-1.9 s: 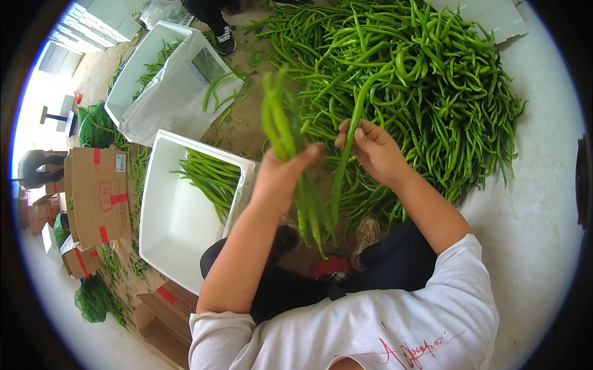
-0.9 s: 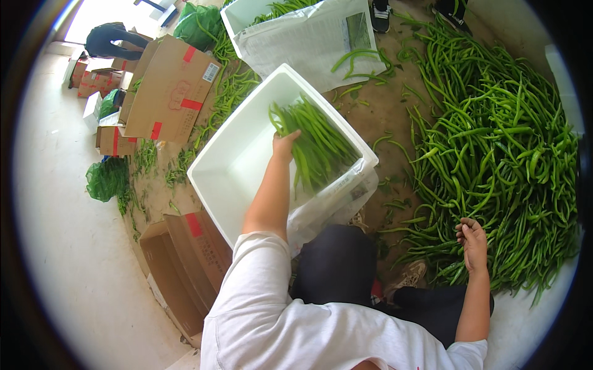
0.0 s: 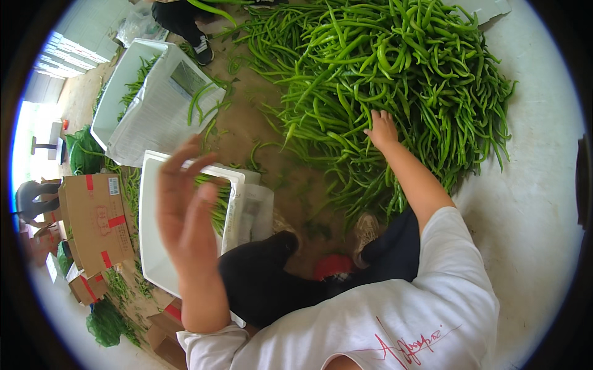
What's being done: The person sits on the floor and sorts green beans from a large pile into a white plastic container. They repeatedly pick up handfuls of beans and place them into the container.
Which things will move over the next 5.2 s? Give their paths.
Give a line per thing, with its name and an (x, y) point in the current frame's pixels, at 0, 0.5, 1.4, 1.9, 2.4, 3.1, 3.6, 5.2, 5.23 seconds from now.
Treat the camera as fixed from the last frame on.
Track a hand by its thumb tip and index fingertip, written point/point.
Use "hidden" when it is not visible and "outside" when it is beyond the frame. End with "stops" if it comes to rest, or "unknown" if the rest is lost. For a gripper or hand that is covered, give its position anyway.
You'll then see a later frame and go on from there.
bunch of long green pods: hidden (358, 117) (288, 162) (326, 181) (289, 180) (308, 182) (244, 166) (238, 170) (238, 169)
left hand: (209, 183)/(196, 145) (321, 175)/(312, 155) (286, 149)/(299, 153) (330, 161)/(331, 162) (296, 150)/(297, 154) (329, 168)/(321, 156) (275, 156)/(261, 151) (265, 156)/(261, 154) (265, 156)/(261, 155)
right hand: (368, 128)/(376, 117) (356, 133)/(358, 134) (369, 137)/(362, 130) (357, 111)/(354, 108) (382, 124)/(381, 117) (344, 183)/(331, 184) (341, 139)/(341, 132) (329, 101)/(329, 97) (332, 98)/(331, 93)

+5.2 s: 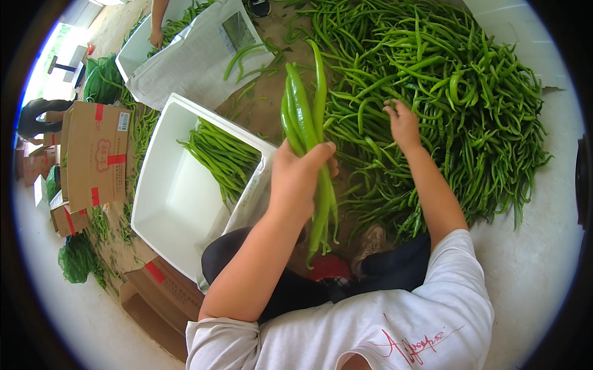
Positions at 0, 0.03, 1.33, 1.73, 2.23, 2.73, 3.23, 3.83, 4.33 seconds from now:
bunch of long green pods: (311, 153) (311, 152) (167, 213) (188, 175) (206, 160) (206, 160) hidden hidden hidden
bunch of long green pods: hidden hidden hidden hidden hidden (348, 124) (357, 126) (498, 169) (446, 222)
left hand: (333, 144)/(325, 140) (333, 145)/(325, 140) (186, 169)/(189, 170) (217, 171)/(212, 174) (212, 176)/(205, 182) (221, 175)/(207, 165) (231, 165)/(223, 154) (395, 187)/(401, 159) (436, 238)/(436, 208)
right hand: (390, 107)/(390, 102) (395, 105)/(395, 100) (429, 170)/(424, 162) (406, 175)/(403, 170) (374, 165)/(376, 160) (363, 138)/(362, 118) (365, 130)/(365, 120) (507, 158)/(505, 143) (461, 197)/(457, 181)

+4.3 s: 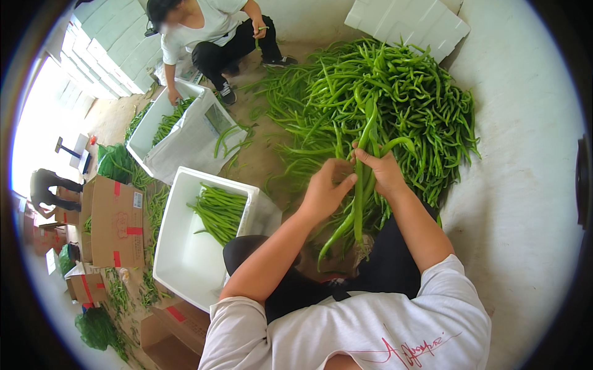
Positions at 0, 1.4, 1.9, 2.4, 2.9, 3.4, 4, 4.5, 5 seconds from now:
bunch of long green pods: (362, 171) (323, 179) (331, 175) (305, 168) (299, 177) (114, 355) (125, 326) (244, 178) (240, 169)
curved light green pod: hidden hidden hidden hidden hidden hidden (335, 157) (340, 150) (312, 170)
left hand: (356, 181)/(348, 165) (281, 139)/(289, 140) (332, 179)/(326, 179) (316, 157)/(315, 157) (317, 180)/(315, 170) (121, 349)/(112, 344) (103, 312)/(112, 308) (243, 149)/(243, 158) (241, 145)/(241, 151)
right hand: (359, 149)/(356, 144) (322, 174)/(322, 174) (358, 141)/(349, 149) (326, 174)/(323, 147) (319, 165)/(316, 144) (311, 200)/(309, 166) (356, 179)/(361, 167) (341, 170)/(349, 167) (317, 183)/(317, 182)

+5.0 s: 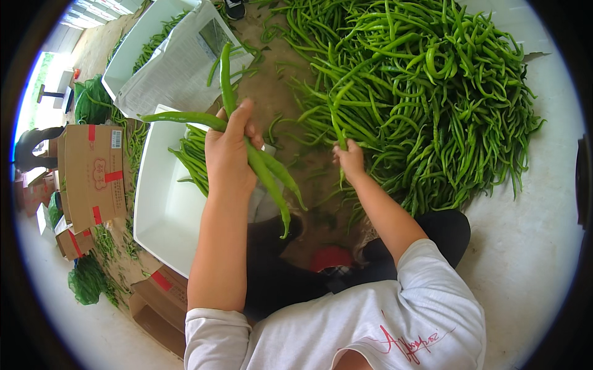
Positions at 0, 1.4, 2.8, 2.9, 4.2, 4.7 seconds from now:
bunch of long green pods: (243, 141) (329, 169) (143, 261) (172, 223) (196, 166) hidden
curved light green pod: (337, 125) (380, 114) hidden hidden (289, 130) (113, 223)
left hand: (249, 100)/(247, 109) (352, 141)/(348, 140) (130, 248)/(132, 246) (163, 203)/(164, 203) (296, 159)/(303, 146) (136, 212)/(137, 208)
right hand: (340, 144)/(341, 141) (380, 151)/(365, 149) (375, 178)/(372, 164) (373, 181)/(372, 168) (303, 158)/(293, 145) (351, 144)/(357, 129)

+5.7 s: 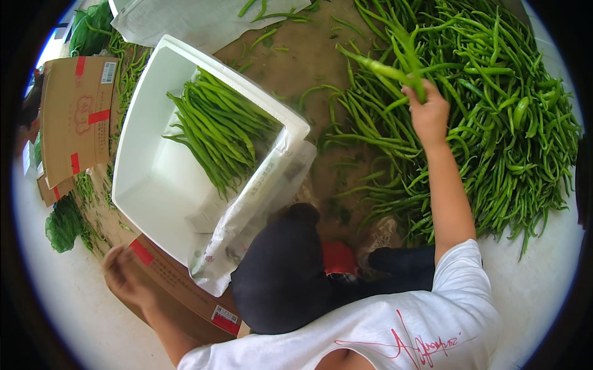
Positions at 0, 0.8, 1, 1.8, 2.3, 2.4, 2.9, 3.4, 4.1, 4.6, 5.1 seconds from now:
small bunch of green pods: (408, 72) (87, 312) (153, 334) hidden hidden hidden hidden hidden hidden hidden hidden
bunch of long green pods: (363, 120) (364, 126) (384, 130) (456, 219) (468, 234) (466, 234) (457, 261) (466, 238) (463, 334) (98, 344) outside
single long green pod: hidden hidden hidden hidden hidden hidden (522, 274) (506, 261) (519, 337) (503, 342) outside
left hand: (123, 261)/(120, 253) (90, 293)/(92, 293) (157, 325)/(160, 325) (424, 273)/(437, 225) (487, 248)/(492, 230) (481, 244)/(487, 227) (469, 264)/(457, 257) (481, 254)/(472, 245) (448, 334)/(453, 314) (108, 351)/(101, 345) outside
right hand: (405, 90)/(409, 81) (379, 147)/(381, 131) (390, 150)/(392, 133) (426, 256)/(429, 230) (446, 261)/(452, 244) (465, 263)/(469, 245) (515, 277)/(509, 249) (485, 278)/(486, 248) (518, 342)/(519, 315) (517, 347)/(517, 322) outside

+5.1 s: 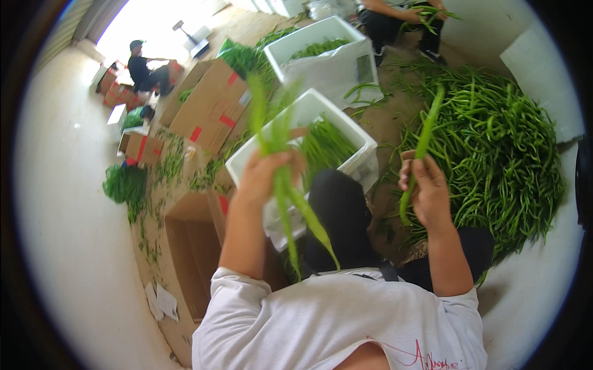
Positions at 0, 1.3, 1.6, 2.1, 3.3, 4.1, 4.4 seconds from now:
bunch of long green pods: (280, 168) (169, 232) (375, 157) (381, 110) (416, 126) (382, 108) (382, 113)
single long green pod: (421, 153) (439, 159) hidden hidden hidden hidden hidden
light green pod: hidden hidden hidden hidden hidden (432, 162) (435, 146)
left hand: (286, 157)/(298, 136) (167, 214)/(164, 217) (382, 167)/(379, 162) (387, 98)/(388, 103) (427, 119)/(422, 119) (394, 112)/(388, 109) (395, 113)/(390, 112)
right hand: (416, 161)/(405, 156) (444, 155)/(429, 148) (397, 175)/(398, 154) (430, 173)/(437, 166) (426, 140)/(423, 134) (432, 172)/(437, 168) (437, 157)/(438, 160)

